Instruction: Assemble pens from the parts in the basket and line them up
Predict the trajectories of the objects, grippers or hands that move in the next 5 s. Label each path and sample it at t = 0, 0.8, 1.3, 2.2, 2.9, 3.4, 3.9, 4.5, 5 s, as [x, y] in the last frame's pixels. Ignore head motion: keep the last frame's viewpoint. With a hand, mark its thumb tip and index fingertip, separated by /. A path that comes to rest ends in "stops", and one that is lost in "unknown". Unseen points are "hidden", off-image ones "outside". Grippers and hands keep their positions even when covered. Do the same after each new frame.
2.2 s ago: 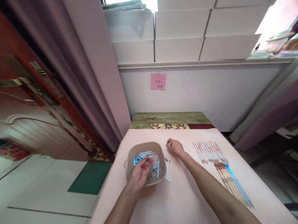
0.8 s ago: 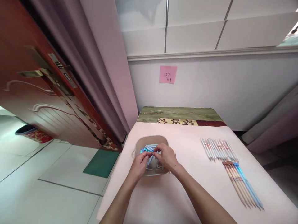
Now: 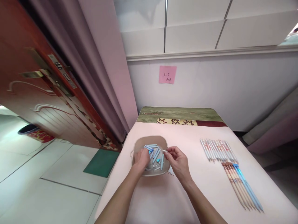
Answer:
light blue pen body with turquoise end: hidden [154, 160] [141, 160] [139, 157] [146, 158] [149, 163] [133, 157] [140, 160] [145, 162]
small white pen plunger: [164, 151] [157, 162] hidden hidden hidden hidden hidden hidden hidden
small translucent click mechanism piece: hidden hidden hidden hidden [152, 158] [151, 165] hidden hidden hidden
left hand: [148, 155]/[149, 156] [150, 159]/[149, 158] [139, 160]/[138, 160] [137, 158]/[138, 157] [145, 159]/[147, 157] [149, 162]/[150, 161] [132, 158]/[133, 155] [139, 161]/[139, 161] [144, 162]/[144, 161]
right hand: [166, 152]/[167, 152] [160, 163]/[159, 165] [158, 160]/[161, 163] [152, 163]/[152, 163] [155, 159]/[154, 158] [153, 165]/[153, 166] [157, 160]/[156, 161] [156, 159]/[155, 160] [154, 157]/[155, 156]

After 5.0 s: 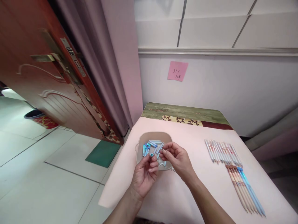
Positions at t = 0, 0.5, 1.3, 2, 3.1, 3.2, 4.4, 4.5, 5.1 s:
light blue pen body with turquoise end: [152, 155] [155, 158] [140, 152] [132, 151] [163, 164] [166, 166] [175, 168] [171, 166] [163, 164]
pale blue lower pen barrel: hidden hidden hidden [173, 134] [177, 156] [185, 158] [201, 173] [203, 175] [202, 183]
white pen refill: hidden hidden hidden hidden [175, 163] [183, 167] [191, 168] [187, 169] [179, 169]
small translucent click mechanism piece: [162, 149] [157, 159] hidden hidden hidden hidden hidden hidden hidden
left hand: [151, 155]/[151, 155] [155, 158]/[156, 158] [139, 153]/[139, 152] [132, 153]/[134, 150] [161, 165]/[163, 164] [163, 166]/[164, 166] [178, 171]/[179, 164] [173, 169]/[174, 161] [161, 165]/[162, 158]
right hand: [163, 151]/[163, 150] [158, 160]/[158, 159] [162, 158]/[162, 153] [174, 138]/[171, 138] [178, 160]/[180, 162] [182, 160]/[184, 165] unknown

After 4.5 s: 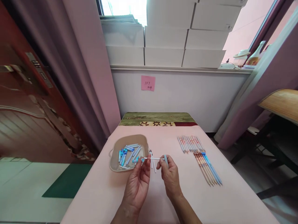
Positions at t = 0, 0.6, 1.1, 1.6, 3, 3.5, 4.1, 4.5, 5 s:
light blue pen body with turquoise end: [140, 160] [132, 159] [131, 161] [135, 162] [145, 167] stops
pale blue lower pen barrel: [166, 159] [165, 166] [162, 170] [156, 165] [160, 172] [157, 171] [158, 172] [156, 173] [156, 174]
white pen refill: [154, 159] [147, 160] [146, 162] [149, 160] hidden hidden hidden hidden hidden
left hand: [141, 162]/[143, 155] [130, 161]/[131, 154] [133, 162]/[132, 158] [140, 164]/[140, 161] [145, 166]/[145, 165] [148, 168]/[147, 167] [145, 167]/[145, 164] stops
right hand: [159, 160]/[159, 161] [163, 167]/[161, 167] [159, 170]/[156, 169] [157, 167]/[154, 164] [156, 173]/[156, 171] [157, 170]/[157, 173] [156, 173]/[157, 175] [154, 175]/[157, 172] [154, 175]/[157, 173]

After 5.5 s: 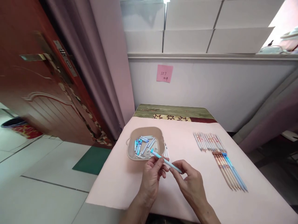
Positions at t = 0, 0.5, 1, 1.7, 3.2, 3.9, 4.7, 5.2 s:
light blue pen body with turquoise end: [164, 161] [165, 157] [178, 155] [173, 155] [171, 157] [241, 162] [235, 166] [237, 169]
pale blue lower pen barrel: [175, 167] [172, 165] [181, 166] [177, 167] [174, 163] [246, 170] [240, 176] hidden
left hand: [164, 158]/[165, 159] [169, 156]/[168, 159] [139, 140]/[141, 141] [150, 149]/[152, 148] [169, 147]/[167, 147] [182, 180]/[177, 178] [180, 179]/[176, 178] [139, 148]/[138, 147]
right hand: [171, 168]/[173, 168] [171, 166]/[171, 165] [181, 159]/[177, 162] [176, 161]/[173, 164] [175, 170]/[175, 172] [249, 174]/[247, 175] [244, 171]/[242, 173] [194, 161]/[192, 161]

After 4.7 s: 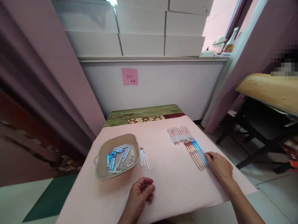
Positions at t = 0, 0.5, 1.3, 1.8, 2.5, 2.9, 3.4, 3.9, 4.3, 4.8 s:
periwinkle blue upper pen barrel: hidden hidden hidden hidden [102, 157] [101, 158] [96, 163] [83, 165] [97, 158] [104, 154]
left hand: [155, 185]/[153, 184] [103, 169]/[103, 167] [102, 160]/[105, 159] [109, 161]/[112, 160] [103, 153]/[103, 157] [103, 158]/[104, 155] [97, 162]/[98, 160] [84, 165]/[85, 164] [98, 159]/[98, 158] [108, 155]/[106, 152]
right hand: [206, 154]/[206, 156] [167, 161]/[166, 160] [144, 128]/[144, 129] [143, 127]/[143, 130] [138, 139]/[140, 142] [146, 141]/[147, 144] [127, 158]/[128, 155] unknown

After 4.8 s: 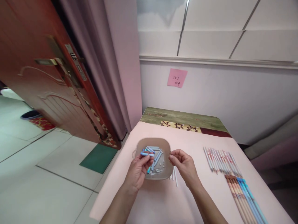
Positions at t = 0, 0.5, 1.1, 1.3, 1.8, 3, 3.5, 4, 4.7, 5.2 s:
periwinkle blue upper pen barrel: [147, 154] [154, 159] [137, 151] [134, 151] [130, 152] [154, 158] [152, 156] [155, 157] [140, 151] [137, 153]
small white pen plunger: [169, 155] [166, 158] [170, 154] [163, 150] hidden hidden hidden hidden hidden hidden
left hand: [150, 156]/[149, 153] [153, 157]/[154, 156] [138, 151]/[139, 150] [136, 150]/[137, 150] [132, 151]/[132, 151] [152, 155]/[154, 159] [150, 155]/[151, 157] [153, 156]/[155, 158] [139, 151]/[141, 150] [135, 152]/[136, 152]
right hand: [170, 156]/[170, 156] [169, 160]/[167, 160] [174, 151]/[172, 154] [164, 150]/[163, 155] [146, 169]/[145, 166] [159, 156]/[161, 155] [164, 153]/[165, 151] [160, 157]/[159, 156] [167, 152]/[165, 152] [163, 166]/[161, 164]

